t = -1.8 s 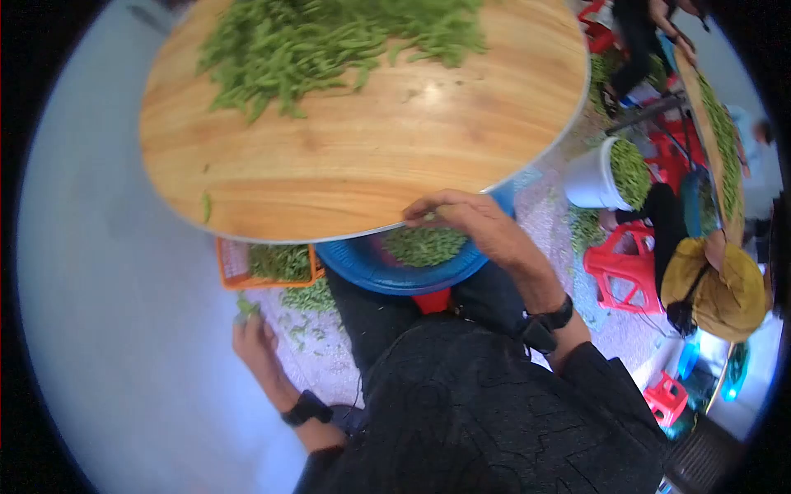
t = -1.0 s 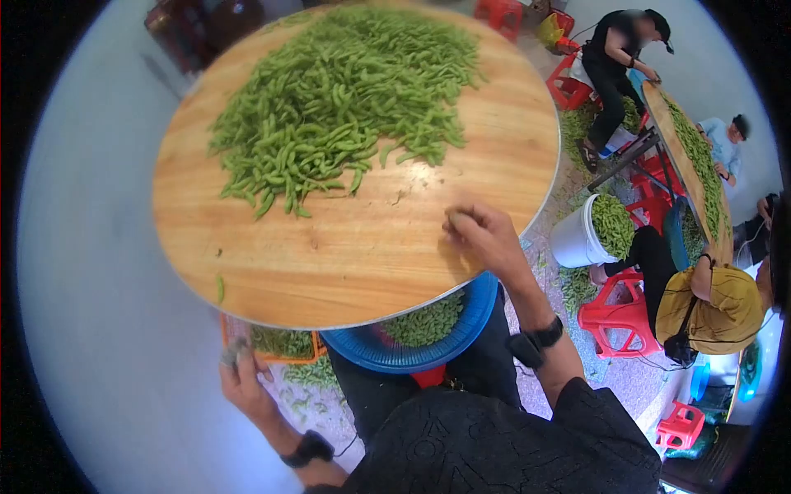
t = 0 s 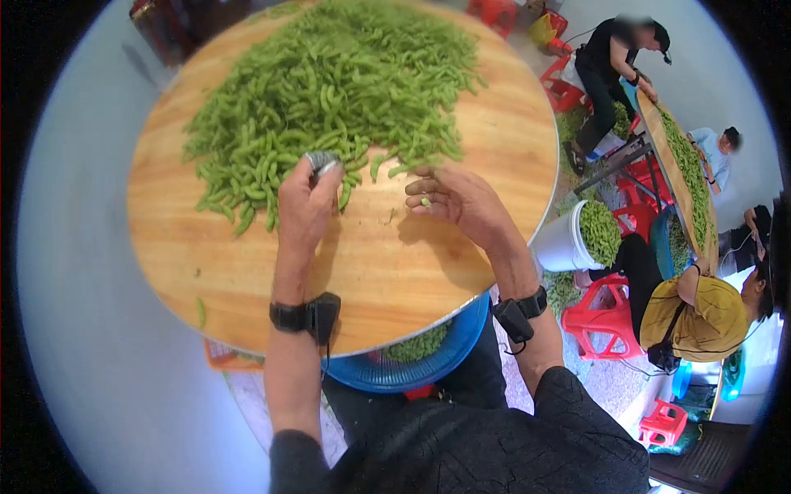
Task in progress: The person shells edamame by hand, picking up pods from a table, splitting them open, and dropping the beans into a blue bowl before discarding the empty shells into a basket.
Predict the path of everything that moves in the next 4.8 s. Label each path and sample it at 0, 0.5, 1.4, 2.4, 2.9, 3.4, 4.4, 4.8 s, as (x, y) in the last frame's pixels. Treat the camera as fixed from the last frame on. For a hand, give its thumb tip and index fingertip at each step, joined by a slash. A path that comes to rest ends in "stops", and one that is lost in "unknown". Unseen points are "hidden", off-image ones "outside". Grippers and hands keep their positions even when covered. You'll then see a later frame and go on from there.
green edamame pod: hidden hidden (414, 143) (372, 164) (373, 167) (372, 170) stops
left hand: (338, 168)/(339, 169) (341, 173)/(341, 177) (353, 173)/(354, 177) (368, 175)/(373, 177) (367, 176)/(373, 177) (365, 178)/(369, 183) stops
right hand: (442, 169)/(418, 172) (416, 315)/(395, 308) (415, 146)/(412, 131) (382, 182)/(379, 161) (384, 183)/(380, 162) (383, 185)/(383, 166) (382, 174)/(372, 176) (385, 169)/(374, 175)

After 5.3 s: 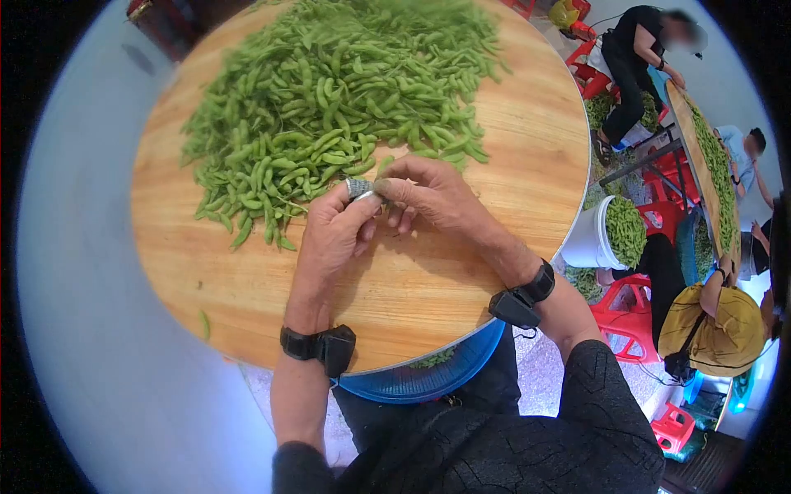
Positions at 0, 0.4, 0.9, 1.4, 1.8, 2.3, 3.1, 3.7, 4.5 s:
green edamame pod: (378, 193) (386, 194) (386, 189) (385, 192) (390, 186) (397, 181) (404, 187) (396, 224) (421, 252)
left hand: (375, 199)/(379, 205) (377, 198)/(381, 203) (370, 193)/(371, 205) (361, 190)/(367, 198) (372, 191)/(375, 199) (374, 190)/(379, 196) (385, 203)/(384, 200) (373, 216)/(376, 222) (379, 204)/(383, 208)
right hand: (386, 185)/(377, 187) (389, 188)/(380, 190) (394, 191)/(387, 195) (394, 190)/(382, 193) (391, 186)/(397, 209) (398, 188)/(406, 204) (403, 189)/(398, 196) (420, 180)/(405, 181) (441, 159)/(449, 151)

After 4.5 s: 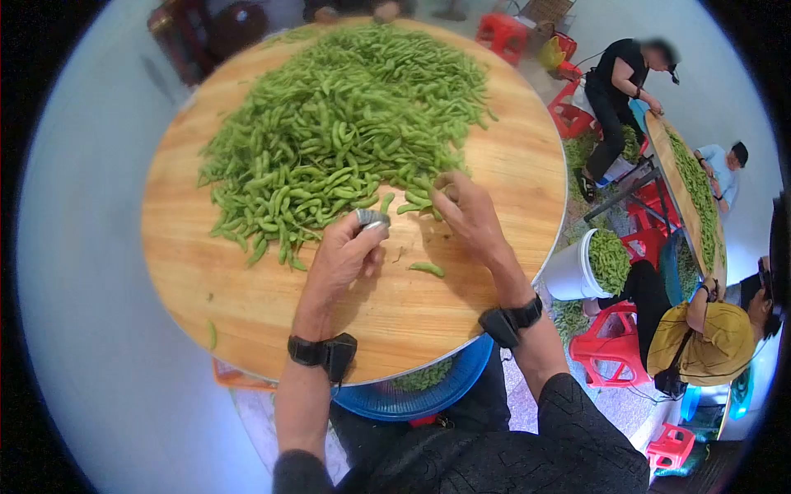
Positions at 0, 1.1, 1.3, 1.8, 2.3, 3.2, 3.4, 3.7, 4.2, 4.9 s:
green edamame pod: (440, 191) (403, 221) (401, 229) (400, 234) (400, 235) (403, 232) (406, 235) (404, 240) (405, 234) (406, 287)
left hand: (385, 230)/(387, 234) (391, 232)/(397, 236) (393, 235)/(396, 237) (393, 236)/(393, 245) (390, 235)/(394, 240) (390, 237)/(393, 241) (395, 238)/(397, 243) (399, 240)/(398, 251) (391, 232)/(394, 237) (399, 272)/(395, 274)
right hand: (435, 195)/(442, 189) (406, 243)/(412, 230) (407, 247)/(415, 239) (407, 251)/(414, 240) (406, 248)/(404, 247) (416, 227)/(404, 238) (416, 224)/(406, 229) (412, 230)/(407, 240) (416, 235)/(404, 233) (476, 214)/(462, 218)

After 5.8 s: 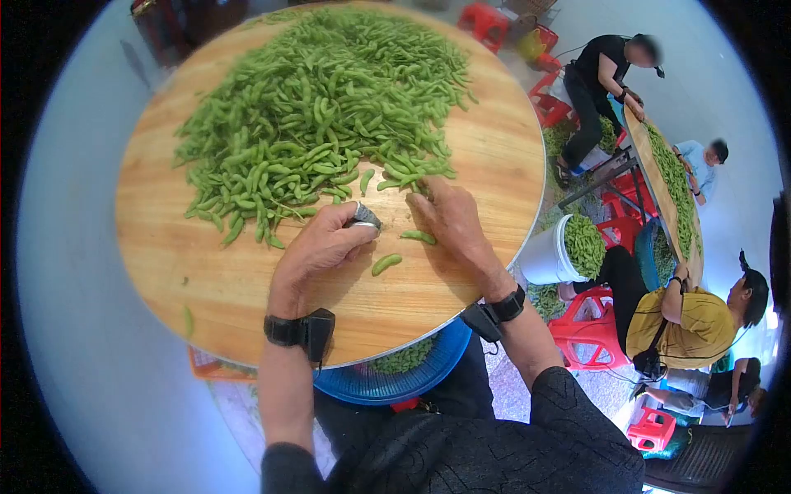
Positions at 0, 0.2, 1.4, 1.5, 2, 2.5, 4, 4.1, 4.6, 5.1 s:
green edamame pod: (420, 186) (423, 185) (403, 212) stops
left hand: (373, 232)/(368, 239) (374, 228)/(369, 235) (391, 219)/(396, 222) (392, 222)/(396, 223) (394, 224)/(394, 231) (394, 225)/(396, 228) (392, 221)/(392, 227) (392, 224)/(393, 227) (393, 225)/(389, 231) (391, 219)/(393, 223)
right hand: (417, 194)/(425, 189) (422, 191)/(426, 184) (405, 232)/(418, 221) (406, 231)/(420, 221) (410, 237)/(421, 227) (411, 235)/(416, 219) (407, 228)/(399, 238) (408, 228)/(399, 239) (408, 211)/(399, 217) (414, 207)/(399, 213)

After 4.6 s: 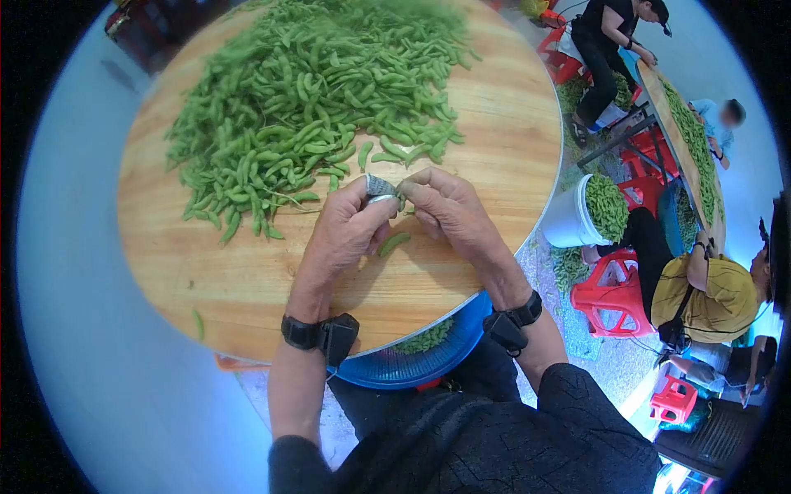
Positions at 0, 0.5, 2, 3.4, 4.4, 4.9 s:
green edamame pod: (400, 199) (403, 194) (437, 242) (397, 236) hidden hidden
left hand: (393, 203)/(391, 210) (390, 197)/(393, 202) (373, 188)/(377, 193) (368, 248)/(366, 243) (280, 448)/(265, 440) (292, 446)/(278, 441)
right hand: (408, 187)/(401, 193) (415, 181)/(399, 189) (439, 214)/(416, 228) (394, 261)/(389, 237) (195, 372)/(175, 355) (191, 324)/(182, 316)

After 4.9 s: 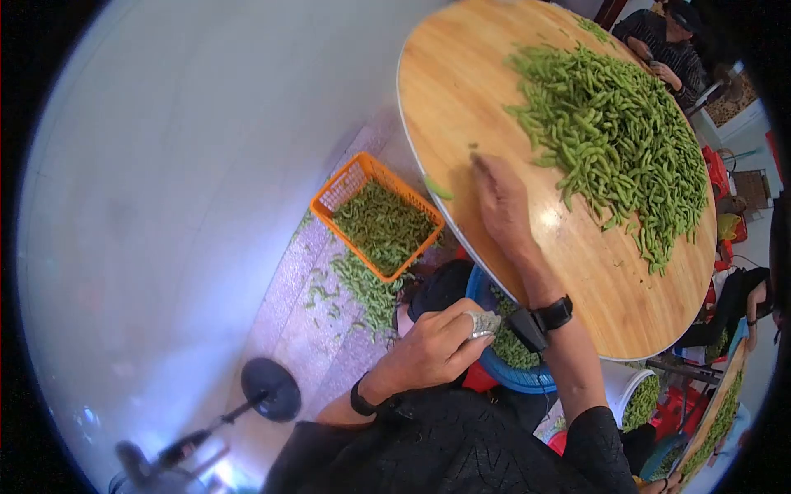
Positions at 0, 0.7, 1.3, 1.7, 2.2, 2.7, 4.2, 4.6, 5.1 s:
green edamame pod: (438, 189) (565, 188) (580, 171) (605, 193) (603, 195) (603, 197) (600, 205) (601, 204) (602, 211)
left hand: (484, 342)/(484, 328) (507, 265)/(506, 249) (575, 178)/(570, 181) (621, 195)/(617, 199) (621, 202)/(618, 206) (623, 204)/(619, 207) (618, 202)/(616, 204) (618, 209)/(614, 213) (624, 211)/(619, 214)
right hand: (480, 172)/(477, 159) (573, 194)/(575, 181) (598, 185)/(599, 178) (621, 213)/(627, 194) (624, 219)/(633, 203) (623, 220)/(633, 205) (631, 215)/(616, 207) stops

